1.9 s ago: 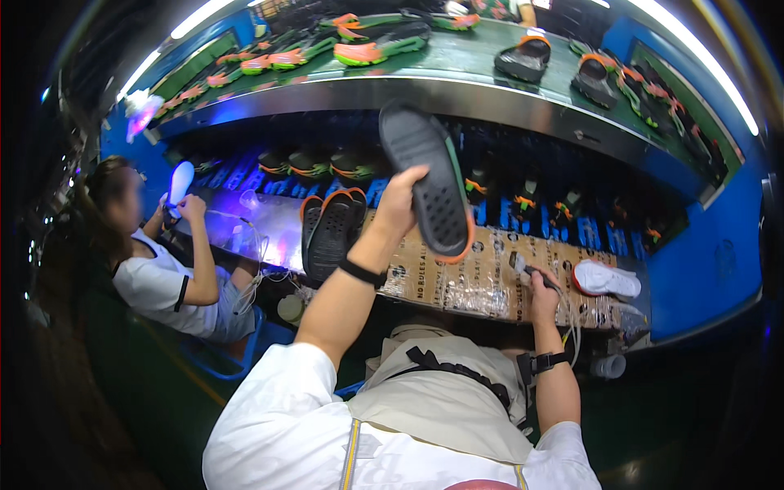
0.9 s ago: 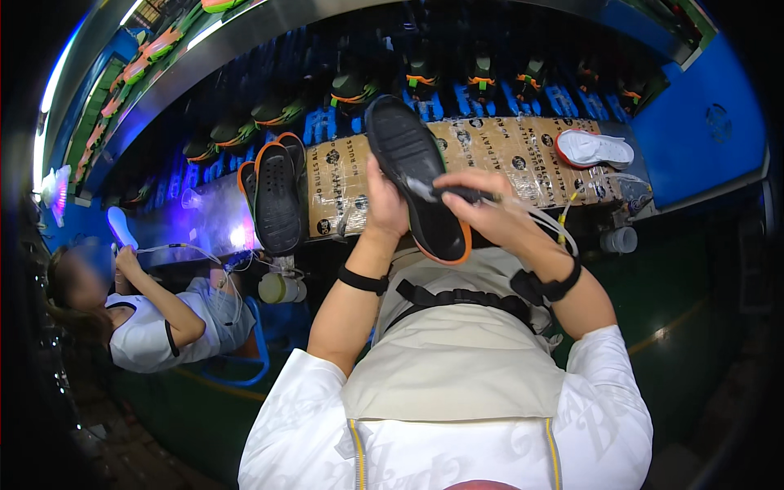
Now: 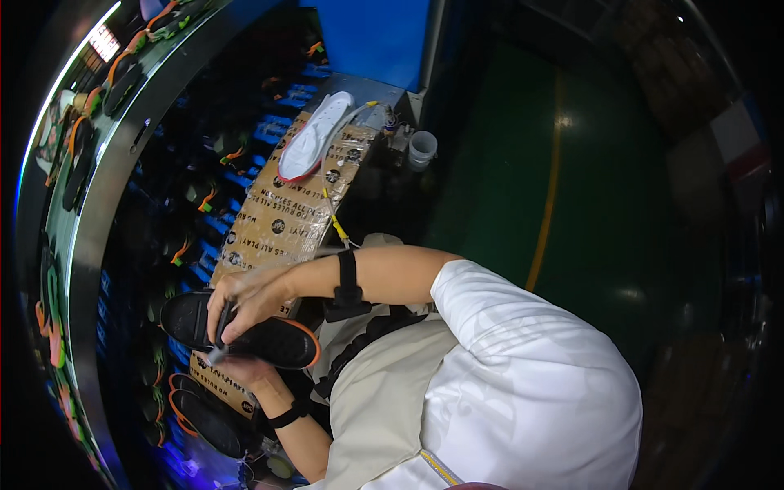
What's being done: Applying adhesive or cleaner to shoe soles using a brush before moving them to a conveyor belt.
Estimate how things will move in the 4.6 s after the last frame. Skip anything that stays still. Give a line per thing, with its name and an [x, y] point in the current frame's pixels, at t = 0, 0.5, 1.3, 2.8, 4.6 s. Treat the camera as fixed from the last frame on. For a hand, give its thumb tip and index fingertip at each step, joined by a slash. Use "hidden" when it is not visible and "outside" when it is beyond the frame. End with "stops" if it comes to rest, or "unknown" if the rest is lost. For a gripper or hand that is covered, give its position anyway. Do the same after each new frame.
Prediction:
black shoe sole with orange rim: [241, 331] [217, 331] [163, 342] [264, 345] [217, 329]
glue brush with feed tube: [224, 326] [243, 343] [241, 349] [257, 271] [236, 366]
left hand: [197, 346]/[206, 311] [178, 361]/[180, 310] [127, 391]/[131, 308] [236, 388]/[255, 344] [223, 378]/[222, 332]
right hand: [231, 343]/[217, 340] [250, 354]/[232, 353] [256, 360]/[235, 361] [252, 280]/[246, 279] [244, 377]/[230, 380]

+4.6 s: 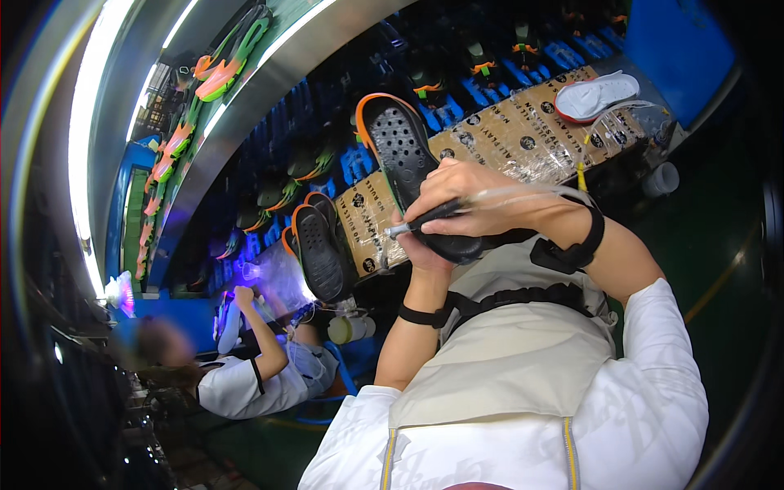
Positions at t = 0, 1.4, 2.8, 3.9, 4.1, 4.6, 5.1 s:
black shoe sole with orange rim: [413, 175] [425, 132] [349, 77] [289, 0] [289, 0] hidden hidden
black shoe sole with orange rim: hidden hidden [214, 59] [223, 77] [264, 100] [413, 195] [429, 197]
glue brush with feed tube: [431, 216] [482, 248] [527, 156] [511, 178] [513, 172] [453, 167] [441, 201]
left hand: [391, 216]/[427, 180] [363, 138]/[409, 121] [268, 83]/[355, 41] [228, 79]/[201, 91] [257, 106]/[262, 96] [359, 198]/[402, 164] [374, 190]/[418, 162]
right hand: [431, 230]/[413, 223] [481, 257]/[454, 251] [519, 171]/[503, 140] [503, 184]/[492, 174] [506, 178]/[496, 168] [446, 172]/[435, 163] [435, 208]/[428, 192]

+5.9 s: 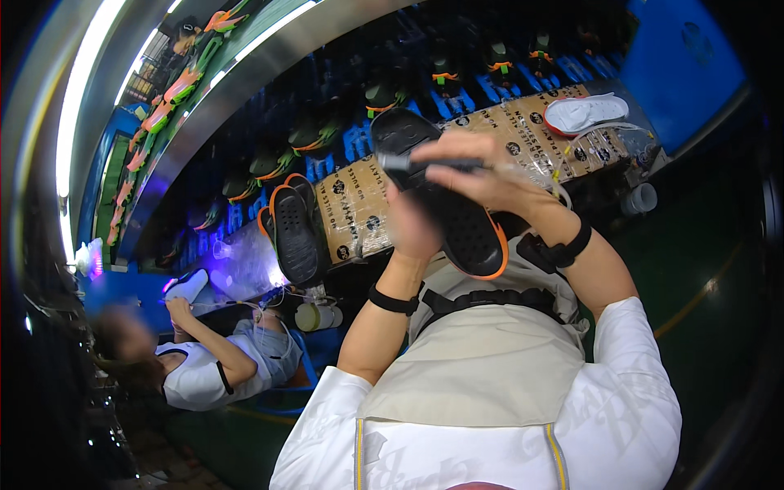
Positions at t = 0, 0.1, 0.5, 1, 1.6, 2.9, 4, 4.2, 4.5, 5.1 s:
black shoe sole with orange rim: [439, 192] [427, 191] [393, 193] [332, 201] [398, 127] [394, 205] [422, 183] [420, 187] [423, 183] [401, 175]
glue brush with feed tube: [434, 164] [450, 187] [444, 199] [443, 259] [471, 221] [497, 160] [432, 143] [401, 156] [411, 149] [406, 190]
left hand: [384, 175]/[434, 153] [375, 178]/[423, 153] [334, 187]/[376, 149] [273, 209]/[337, 152] [312, 101]/[384, 68] [347, 220]/[406, 207] [389, 205]/[439, 183] [389, 210]/[444, 185] [384, 208]/[444, 184] [364, 210]/[409, 177]
right hand: [432, 172]/[419, 156] [441, 203]/[425, 190] [436, 221]/[426, 201] [443, 283]/[423, 271] [470, 242]/[444, 229] [491, 163]/[481, 155] [417, 151]/[415, 137] [396, 166]/[386, 152] [408, 146]/[399, 126] [403, 198]/[390, 184]

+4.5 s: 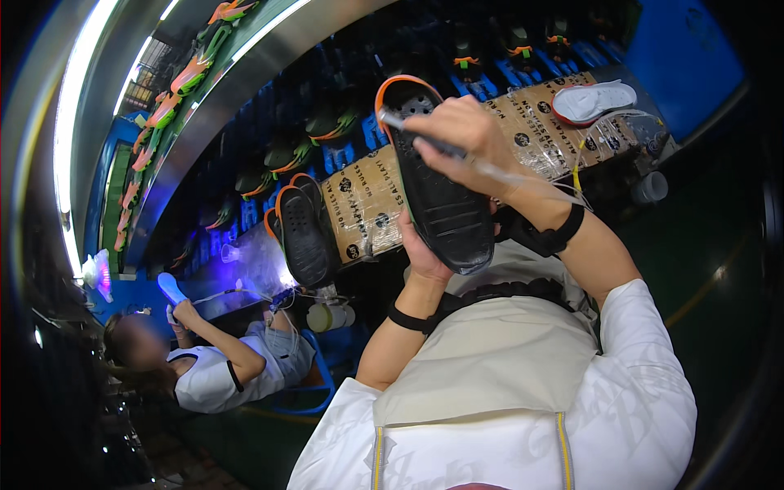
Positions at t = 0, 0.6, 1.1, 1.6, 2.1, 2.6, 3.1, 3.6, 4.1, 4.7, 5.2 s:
black shoe sole with orange rim: [437, 175] [415, 168] [379, 156] [359, 136] [416, 130] [435, 134] [438, 189] [248, 2] outside stops
black shoe sole with orange rim: hidden hidden hidden hidden hidden hidden hidden [178, 72] [214, 43] [193, 69] [192, 66]
glue brush with feed tube: [429, 137] [425, 179] [437, 202] [459, 251] [473, 241] [470, 225] [491, 120] [500, 159] [503, 188] [506, 185] [508, 174]
left hand: [401, 200]/[460, 174] [380, 203]/[424, 169] [346, 197]/[389, 157] [312, 172]/[396, 130] [349, 134]/[403, 118] [377, 128]/[413, 125] [391, 196]/[451, 189] [189, 43]/outside [211, 58]/[198, 45] [197, 73]/[184, 92] [202, 71]/[178, 79]
right hand: [426, 134]/[416, 114] [421, 186]/[408, 173] [434, 213]/[413, 199] [465, 277]/[435, 269] [467, 256]/[441, 244] [463, 239]/[443, 223] [481, 128]/[474, 113] [502, 170]/[489, 150] [499, 198]/[488, 180] [497, 192]/[488, 178] [507, 174]/[498, 167]

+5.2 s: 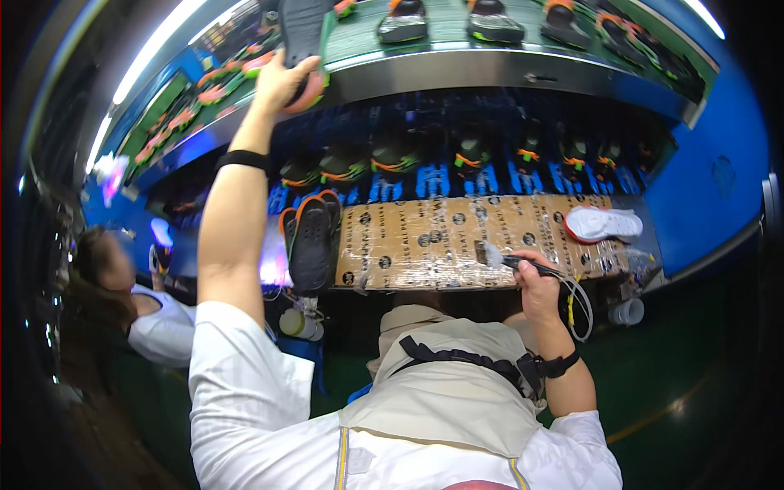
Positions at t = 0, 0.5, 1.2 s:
black shoe sole with orange rim: [303, 47] [415, 222] [450, 273]
glue brush with feed tube: [519, 263] [514, 254] [467, 224]
left hand: [311, 57]/[284, 49] [411, 213]/[424, 211] [410, 245]/[457, 241]
right hand: [519, 264]/[514, 255] [516, 253]/[509, 243] [461, 224]/[457, 217]

